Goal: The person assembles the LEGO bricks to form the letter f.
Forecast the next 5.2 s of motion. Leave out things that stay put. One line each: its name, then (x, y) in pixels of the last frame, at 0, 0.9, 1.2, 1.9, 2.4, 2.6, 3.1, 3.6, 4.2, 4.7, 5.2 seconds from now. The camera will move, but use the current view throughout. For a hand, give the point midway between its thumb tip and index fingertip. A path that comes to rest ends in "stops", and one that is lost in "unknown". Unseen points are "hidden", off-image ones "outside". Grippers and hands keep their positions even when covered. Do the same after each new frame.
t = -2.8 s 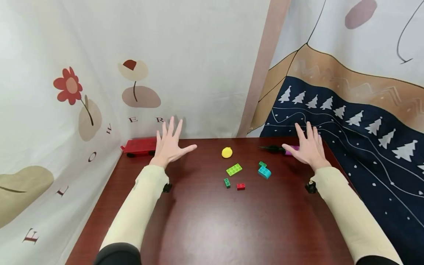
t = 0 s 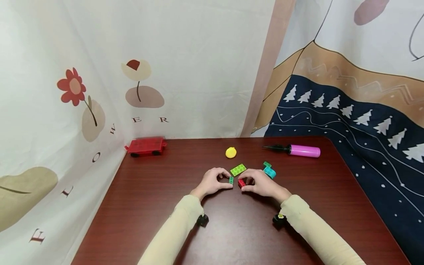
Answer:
small red LEGO brick: (242, 183) (235, 176) stops
right hand: (234, 185) (227, 178) stops

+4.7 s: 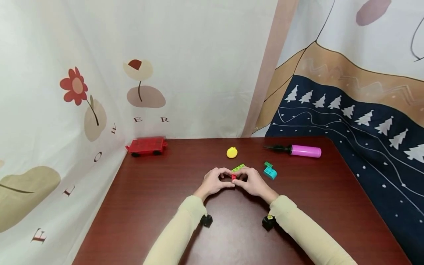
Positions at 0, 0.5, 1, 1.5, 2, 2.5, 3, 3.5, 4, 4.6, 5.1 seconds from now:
lime green LEGO plate: (239, 168) (239, 168) (239, 168) (238, 170) (239, 170) (242, 165) (238, 167) (235, 173) stops
right hand: (226, 179) (227, 178) (231, 169) (229, 171) (229, 173) (231, 165) (228, 167) (227, 173) (227, 176) stops

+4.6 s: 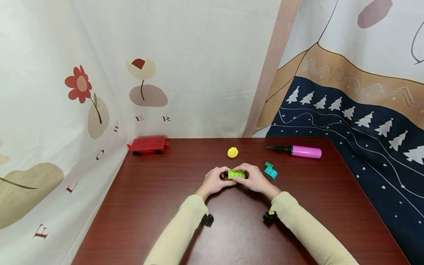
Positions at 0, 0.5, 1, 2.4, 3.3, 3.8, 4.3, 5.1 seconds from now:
right hand: (226, 176) (226, 175) (225, 175) (226, 173) (263, 155) (268, 163) (262, 164) (259, 160)

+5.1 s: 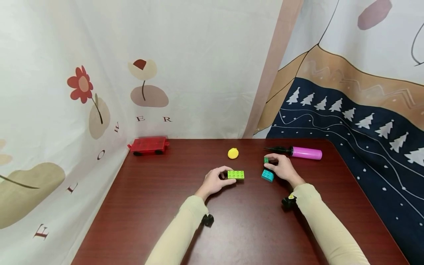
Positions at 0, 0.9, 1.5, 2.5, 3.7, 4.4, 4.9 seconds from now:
small green LEGO brick: (266, 160) (250, 158) (239, 167) (235, 172) stops
right hand: (259, 161) (242, 159) (232, 168) (227, 172) (227, 173) (254, 167) (260, 175)

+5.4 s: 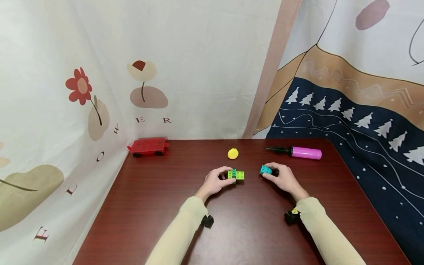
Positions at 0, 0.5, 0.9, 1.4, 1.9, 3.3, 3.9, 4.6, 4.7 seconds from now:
turquoise LEGO brick: (266, 170) (252, 167) (242, 166) (240, 168) (238, 169) (238, 170) (238, 170) stops
right hand: (258, 171) (243, 167) (234, 168) (231, 169) (229, 170) (226, 170) (226, 170) (229, 169) (229, 167)

